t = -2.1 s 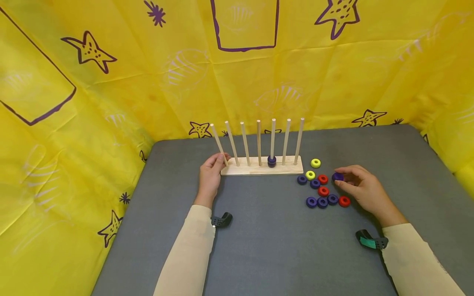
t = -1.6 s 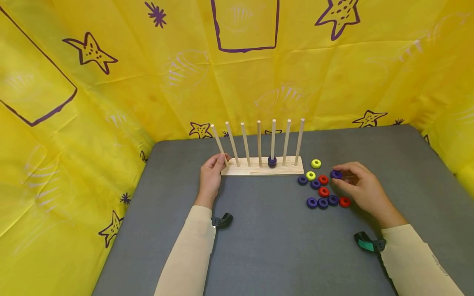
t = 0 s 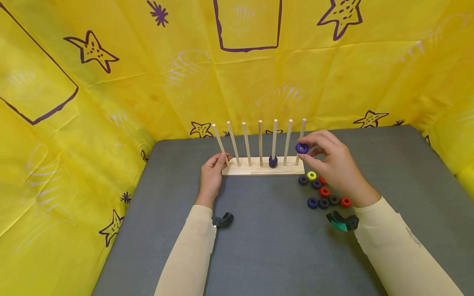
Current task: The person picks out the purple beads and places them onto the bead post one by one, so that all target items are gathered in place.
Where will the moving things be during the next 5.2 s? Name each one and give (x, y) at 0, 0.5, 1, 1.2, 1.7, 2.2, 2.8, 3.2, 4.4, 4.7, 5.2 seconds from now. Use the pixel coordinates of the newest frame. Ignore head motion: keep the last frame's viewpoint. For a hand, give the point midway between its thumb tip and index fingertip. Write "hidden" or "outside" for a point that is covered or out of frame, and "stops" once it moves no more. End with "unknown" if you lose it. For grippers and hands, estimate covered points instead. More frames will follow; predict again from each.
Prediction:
purple ring bead: (302, 148) (293, 139) (285, 131) (283, 128) (278, 123) (277, 120) (276, 119) (276, 119) (273, 155) stops
right hand: (298, 150) (290, 140) (281, 133) (279, 130) (273, 124) (272, 121) (272, 119) (271, 119) (279, 110) (288, 107) (302, 115)

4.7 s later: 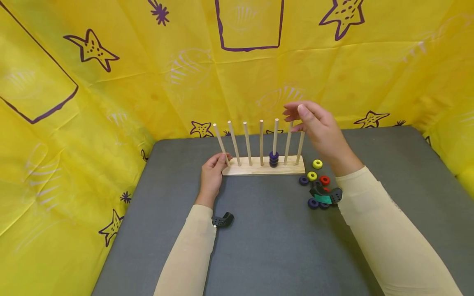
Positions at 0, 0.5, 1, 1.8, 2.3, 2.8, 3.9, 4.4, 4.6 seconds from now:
purple ring bead: hidden hidden (335, 201) (335, 201) (335, 201) (335, 201) (335, 191) (337, 186) (338, 184)
right hand: (289, 107) (304, 115) (320, 130) (332, 164) (335, 175) (330, 188) (331, 189) (333, 186) (335, 184)

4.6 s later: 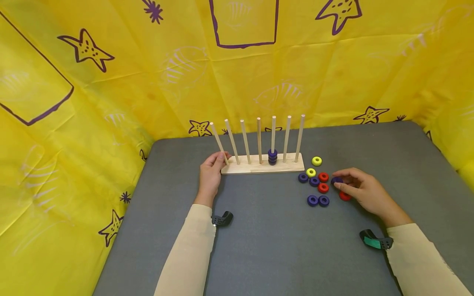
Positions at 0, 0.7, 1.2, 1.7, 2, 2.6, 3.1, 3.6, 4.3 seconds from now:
purple ring bead: (337, 181) (339, 178) (337, 177) (333, 176) (329, 175) (321, 168) (310, 158) (299, 147) (283, 129)
right hand: (334, 181) (336, 179) (333, 179) (327, 178) (323, 177) (316, 172) (306, 162) (295, 149) (279, 131)

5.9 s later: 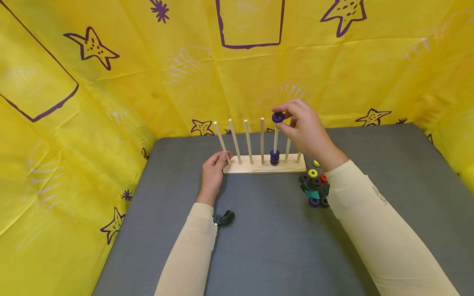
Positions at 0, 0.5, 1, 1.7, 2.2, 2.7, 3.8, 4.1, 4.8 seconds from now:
purple ring bead: (278, 118) (278, 117) (275, 149) stops
right hand: (273, 117) (273, 117) (273, 118) (272, 118) (277, 112) (289, 112) (314, 149) (319, 159) (326, 177)

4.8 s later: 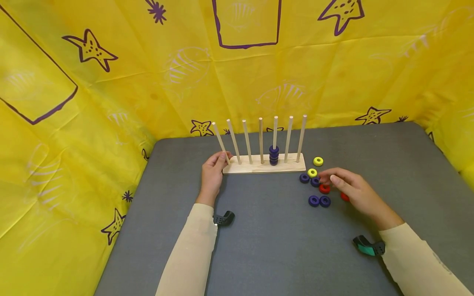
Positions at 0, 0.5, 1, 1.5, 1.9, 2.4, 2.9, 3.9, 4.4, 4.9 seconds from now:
purple ring bead: (325, 201) (325, 201) (325, 201) (324, 201) (324, 198) (327, 193) (327, 192) (330, 187) (331, 184) (327, 181)
right hand: (325, 177) (326, 186) (323, 194) (321, 195) (320, 196) (322, 194) (322, 193) (326, 189) (326, 186) (322, 184)

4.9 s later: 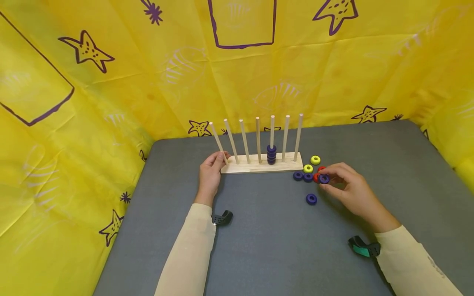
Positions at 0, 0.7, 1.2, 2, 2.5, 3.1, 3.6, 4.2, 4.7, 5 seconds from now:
purple ring bead: (324, 178) (314, 164) (303, 151) (292, 138) (286, 130) (281, 123) (274, 119) stops
right hand: (319, 182) (310, 167) (299, 154) (288, 140) (284, 132) (277, 124) (270, 120) (268, 118) stops

